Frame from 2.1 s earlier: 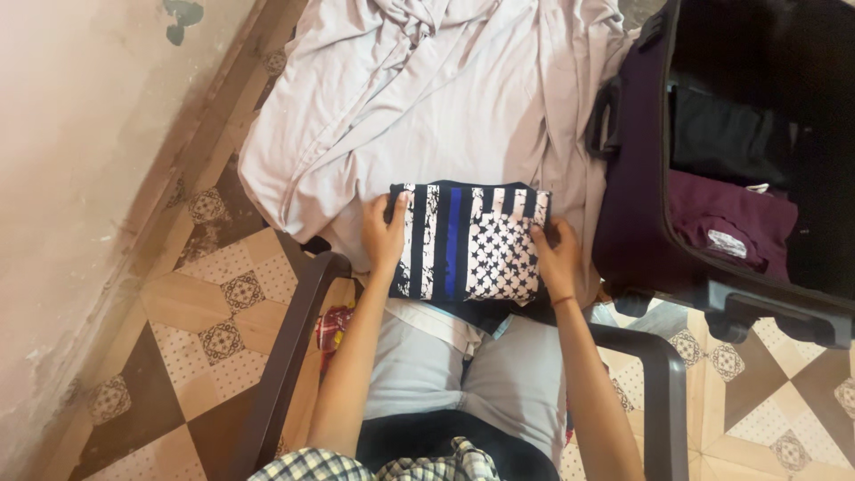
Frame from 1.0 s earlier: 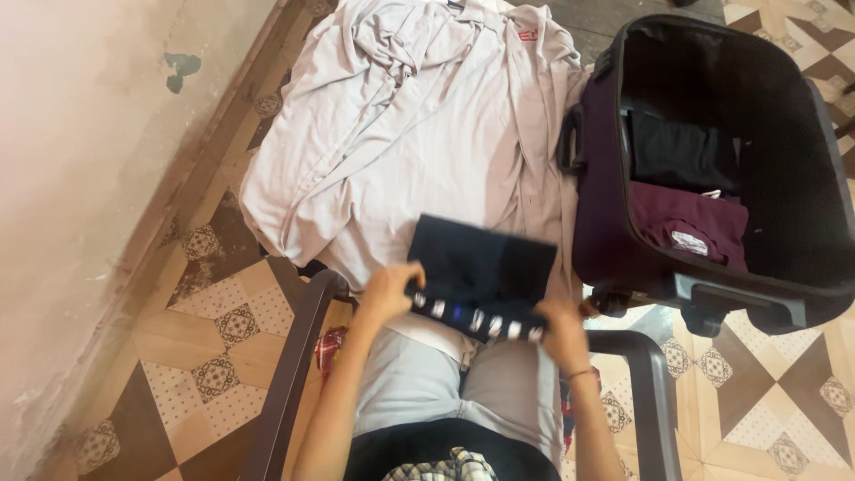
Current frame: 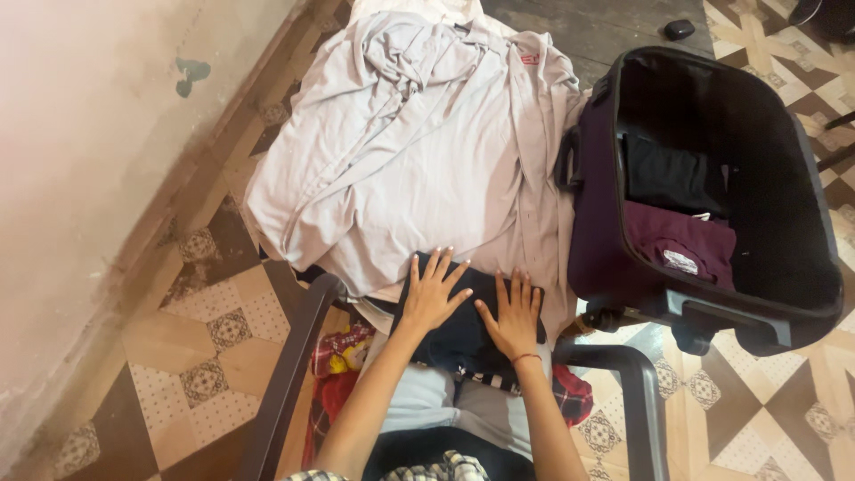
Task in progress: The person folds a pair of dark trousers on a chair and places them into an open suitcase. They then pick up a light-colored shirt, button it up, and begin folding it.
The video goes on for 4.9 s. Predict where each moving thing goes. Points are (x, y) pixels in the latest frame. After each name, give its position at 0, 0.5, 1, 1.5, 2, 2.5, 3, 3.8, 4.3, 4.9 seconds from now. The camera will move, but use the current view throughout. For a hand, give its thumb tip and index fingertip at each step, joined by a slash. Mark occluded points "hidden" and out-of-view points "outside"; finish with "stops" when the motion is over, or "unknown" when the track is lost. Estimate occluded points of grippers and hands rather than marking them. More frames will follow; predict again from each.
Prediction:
folded navy T-shirt with flag print: (470, 318) (470, 321) (476, 322) (470, 322) (471, 323) (471, 326) (471, 326) (634, 274) (742, 251) (691, 235)
left hand: (470, 294)/(467, 261) (462, 304)/(457, 270) (451, 312)/(427, 273) (421, 307)/(397, 306) (415, 310)/(402, 315) (412, 310)/(401, 309) (413, 311)/(400, 302) (524, 257)/(521, 238) (648, 216)/(654, 191) (642, 229)/(654, 223)
right hand: (479, 305)/(501, 272) (485, 322)/(501, 290) (515, 350)/(543, 333) (510, 352)/(534, 344) (518, 351)/(534, 344) (514, 354)/(534, 347) (516, 353)/(535, 345) (722, 317)/(720, 305) (830, 258)/outside (746, 276)/(748, 256)

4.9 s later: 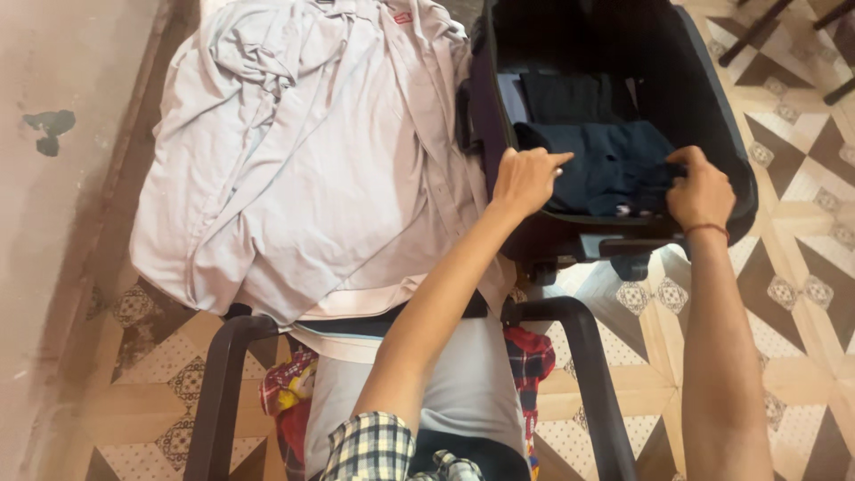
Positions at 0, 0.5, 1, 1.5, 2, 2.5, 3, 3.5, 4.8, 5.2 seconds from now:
light gray button-up shirt: (314, 154) (314, 154) (314, 154) (314, 154) (307, 162) (296, 166) (314, 171) (316, 171) (339, 172) (342, 170)
left hand: (555, 170)/(566, 160) (564, 190)/(547, 182) (319, 275)/(308, 233) (260, 333)/(218, 316) (164, 267)/(170, 276) (270, 230)/(259, 224) (355, 272)/(339, 250) (257, 263)/(201, 258) (375, 303)/(365, 266) (359, 275)/(348, 251)
right hand: (676, 185)/(674, 164) (683, 190)/(671, 183) (696, 193)/(680, 194) (545, 267)/(580, 266) (484, 292)/(496, 273) (488, 268)/(485, 278) (464, 238)/(456, 239) (454, 227)/(441, 217) (425, 364)/(429, 352) (413, 313)/(427, 295)

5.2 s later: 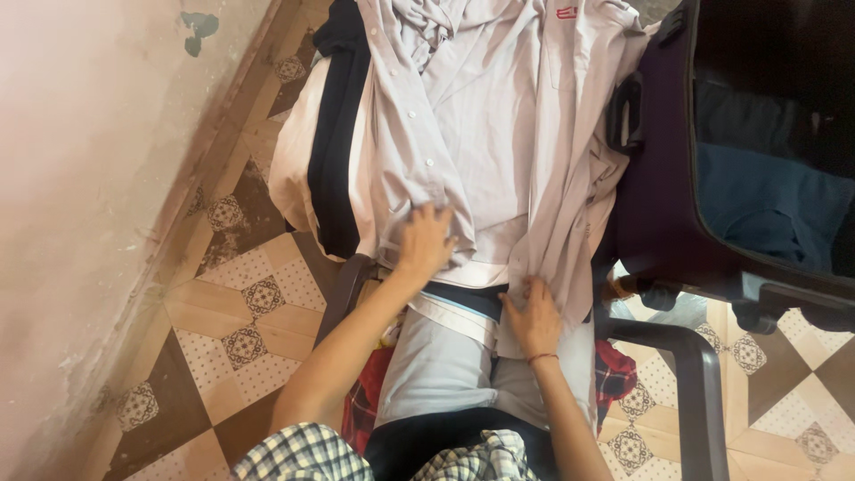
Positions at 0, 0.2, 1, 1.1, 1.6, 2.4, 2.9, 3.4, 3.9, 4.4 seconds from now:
light gray button-up shirt: (492, 131) (486, 125) (488, 130) (488, 129) (490, 140) (494, 148) (501, 161) stops
left hand: (455, 241)/(451, 214) (438, 221)/(442, 196) (432, 193)/(434, 187) (437, 206)/(437, 200) (457, 274)/(453, 273) (457, 236)/(453, 235) (512, 291)/(508, 291) (527, 269)/(526, 273) (525, 258)/(529, 262) (497, 233)/(503, 245)
right hand: (504, 296)/(523, 282) (505, 297)/(525, 274) (536, 301)/(531, 298) (536, 304)/(530, 303) (540, 299)/(538, 291) (554, 274)/(552, 244) (596, 273)/(585, 267) (603, 289)/(587, 262) (622, 248)/(571, 246) (692, 210)/(584, 192)

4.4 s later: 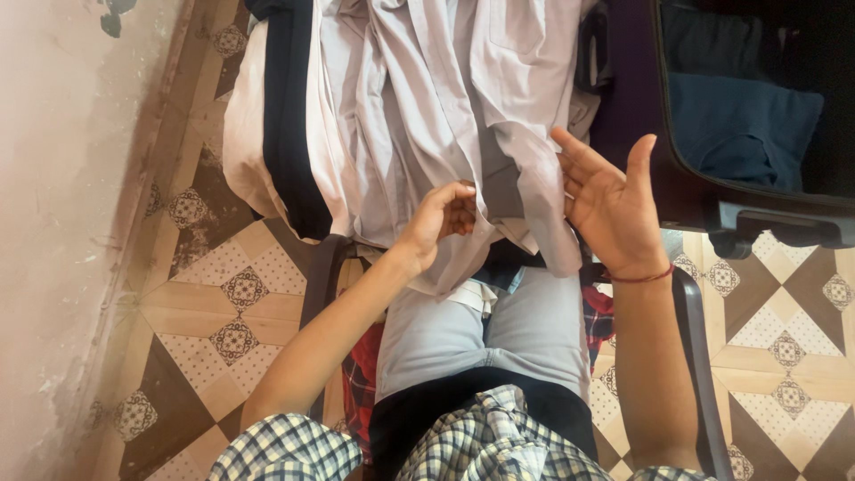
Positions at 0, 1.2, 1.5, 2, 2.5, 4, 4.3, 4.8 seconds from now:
light gray button-up shirt: (461, 118) (467, 122) (466, 122) (464, 125) (461, 126) (463, 85) stops
left hand: (467, 190)/(474, 202) (511, 229)/(507, 230) (508, 231)/(500, 228) (508, 227)/(504, 227) (504, 222)/(509, 222) (495, 211)/(489, 202) (497, 211)/(479, 192) (502, 225)/(494, 196)
right hand: (656, 138)/(548, 135) (550, 215)/(544, 214) (524, 239)/(534, 231) (515, 242)/(526, 231) (510, 246)/(514, 227) (500, 231)/(505, 222) (499, 234)/(506, 227) (509, 236)/(503, 234)

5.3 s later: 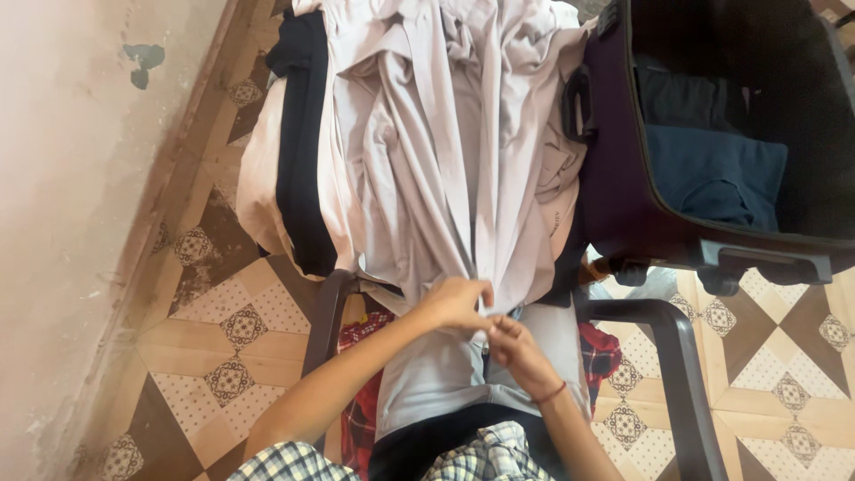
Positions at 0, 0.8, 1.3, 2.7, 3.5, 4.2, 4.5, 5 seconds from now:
left hand: (492, 328)/(485, 304) (479, 342)/(482, 337) (459, 278)/(461, 260) (511, 259)/(506, 254) (505, 247)/(496, 247) (493, 243)/(494, 248) (493, 246)/(498, 249) (501, 251)/(499, 254)
right hand: (490, 329)/(484, 325) (486, 303)/(484, 293) (487, 301)/(482, 303) (517, 282)/(519, 279) (523, 260)/(530, 255) (504, 276)/(505, 258) (502, 272)/(504, 253) (509, 265)/(511, 266)

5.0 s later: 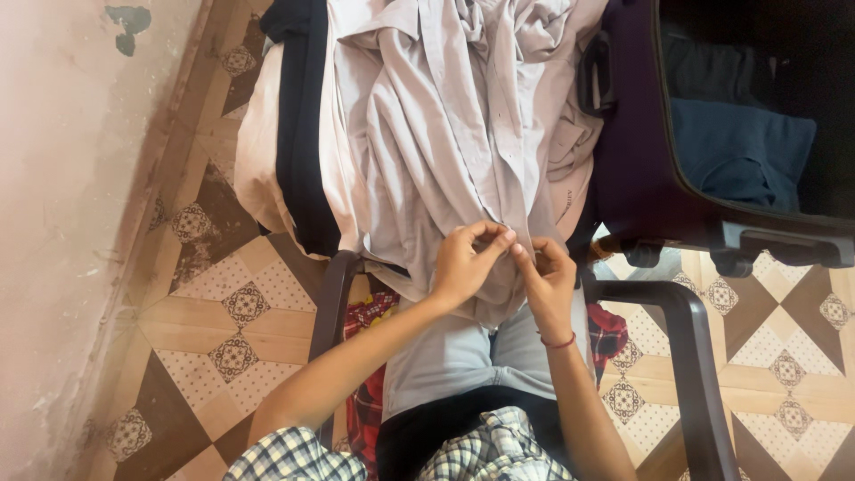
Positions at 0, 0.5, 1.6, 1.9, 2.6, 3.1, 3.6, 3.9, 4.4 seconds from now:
left hand: (510, 235)/(507, 238) (505, 238)/(511, 242) (502, 232)/(503, 242) (502, 234)/(502, 245) (485, 226)/(493, 248) (490, 230)/(487, 250) (491, 234)/(482, 250) (485, 237)/(491, 248) (498, 241)/(500, 239)
right hand: (517, 249)/(519, 250) (520, 255)/(524, 247) (683, 241)/(647, 207) (515, 252)/(520, 230) (492, 253)/(499, 237) (491, 253)/(499, 244) (495, 254)/(496, 245) (499, 252)/(500, 246) (509, 247)/(506, 246)

